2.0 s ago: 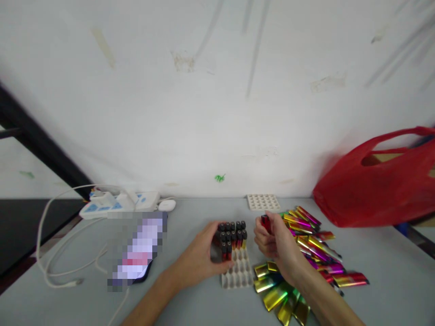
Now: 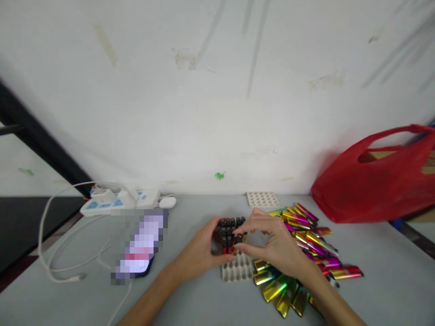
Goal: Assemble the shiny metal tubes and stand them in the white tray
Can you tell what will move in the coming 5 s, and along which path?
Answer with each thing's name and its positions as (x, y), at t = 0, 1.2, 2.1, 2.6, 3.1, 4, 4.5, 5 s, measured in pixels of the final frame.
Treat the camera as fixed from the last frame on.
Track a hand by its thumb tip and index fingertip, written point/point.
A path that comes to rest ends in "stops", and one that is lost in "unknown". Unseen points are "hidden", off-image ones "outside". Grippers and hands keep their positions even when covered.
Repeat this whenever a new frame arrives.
red-gold metal tube: (347, 273) (347, 273) (347, 273) (331, 274) (315, 275) hidden hidden hidden
pile of shiny colored tubes: (304, 255) (304, 255) (304, 255) (304, 255) (298, 258) (299, 252) (292, 251) (290, 253)
right hand: (235, 246)/(232, 236) (250, 218)/(247, 222) (309, 233)/(306, 231) unknown

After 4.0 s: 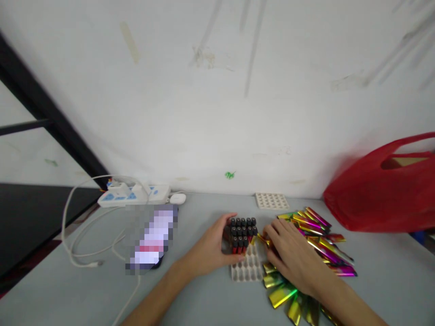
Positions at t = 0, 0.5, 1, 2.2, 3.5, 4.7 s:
red-gold metal tube: hidden hidden hidden (280, 244) (277, 215) (274, 233)
pile of shiny colored tubes: (310, 256) (303, 255) (301, 257) (300, 259) (314, 253) (314, 253)
right hand: (270, 246)/(265, 244) (276, 308)/(267, 246) (300, 248)/(289, 222) (276, 246)/(272, 240) (278, 201)/(270, 204) (270, 220)/(277, 250)

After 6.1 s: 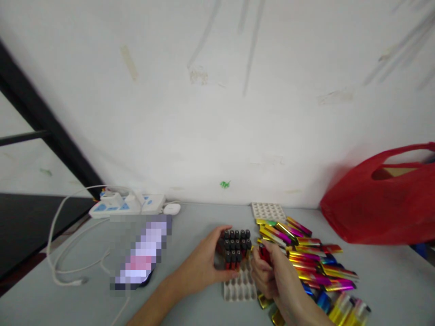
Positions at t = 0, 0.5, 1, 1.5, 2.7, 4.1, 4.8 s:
red-gold metal tube: (264, 254) (259, 258) (248, 254) (250, 261) (244, 258) stops
red-gold metal tube: hidden hidden hidden hidden (260, 255) (273, 232) (272, 246)
right hand: (256, 239)/(264, 269) (253, 239)/(259, 274) (254, 257)/(243, 253) (255, 267)/(245, 258) (260, 257)/(258, 257) (264, 228)/(270, 239) (268, 229)/(276, 265)

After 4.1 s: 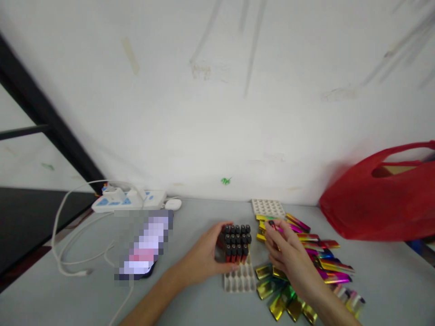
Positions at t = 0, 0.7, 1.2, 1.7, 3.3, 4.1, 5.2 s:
red-gold metal tube: (273, 227) (273, 240) (266, 245) (268, 245) (269, 243) (257, 250) (252, 248)
right hand: (265, 224)/(270, 234) (269, 224)/(275, 259) (262, 231)/(266, 262) (264, 231)/(268, 262) (268, 228)/(256, 244) (254, 247)/(253, 253) (266, 242)/(261, 238)

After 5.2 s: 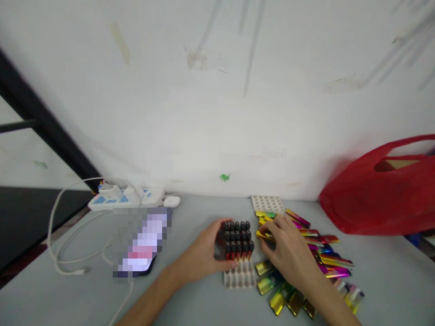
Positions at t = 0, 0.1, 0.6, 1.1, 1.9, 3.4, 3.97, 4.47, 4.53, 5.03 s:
gold metal tube: (266, 231) (267, 231) (268, 228) (276, 224) (270, 234) (273, 236) (272, 236) (272, 235) (272, 237) (268, 242)
white slotted tray: (239, 269) (239, 269) (239, 269) (239, 269) (241, 260) stops
left hand: (237, 269)/(235, 223) (234, 269)/(236, 224) (234, 268)/(233, 221) (232, 264)/(229, 215) (233, 257)/(226, 210) (238, 289)/(231, 214) stops
right hand: (266, 238)/(261, 234) (266, 239)/(262, 237) (265, 221)/(272, 227) (276, 216)/(271, 224) (270, 219)/(261, 241) (270, 221)/(276, 254) (269, 221)/(276, 252) (269, 221)/(275, 253) (269, 221)/(275, 254) (265, 229)/(269, 258)

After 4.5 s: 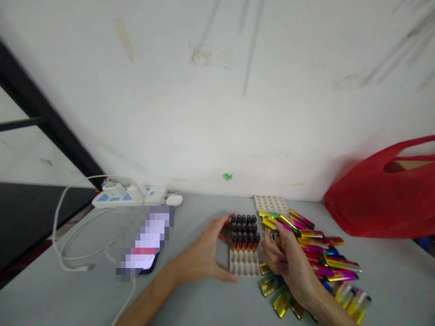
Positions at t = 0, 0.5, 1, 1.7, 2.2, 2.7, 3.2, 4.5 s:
gold metal tube: (275, 237) (270, 242) (271, 239) (235, 256) (233, 260) (233, 250) stops
right hand: (272, 221)/(278, 255) (268, 229)/(272, 259) (271, 224)/(265, 251) (245, 266)/(239, 269) (241, 271)/(235, 269) (244, 265)/(230, 253) (279, 233)/(276, 230) (280, 231)/(279, 230)

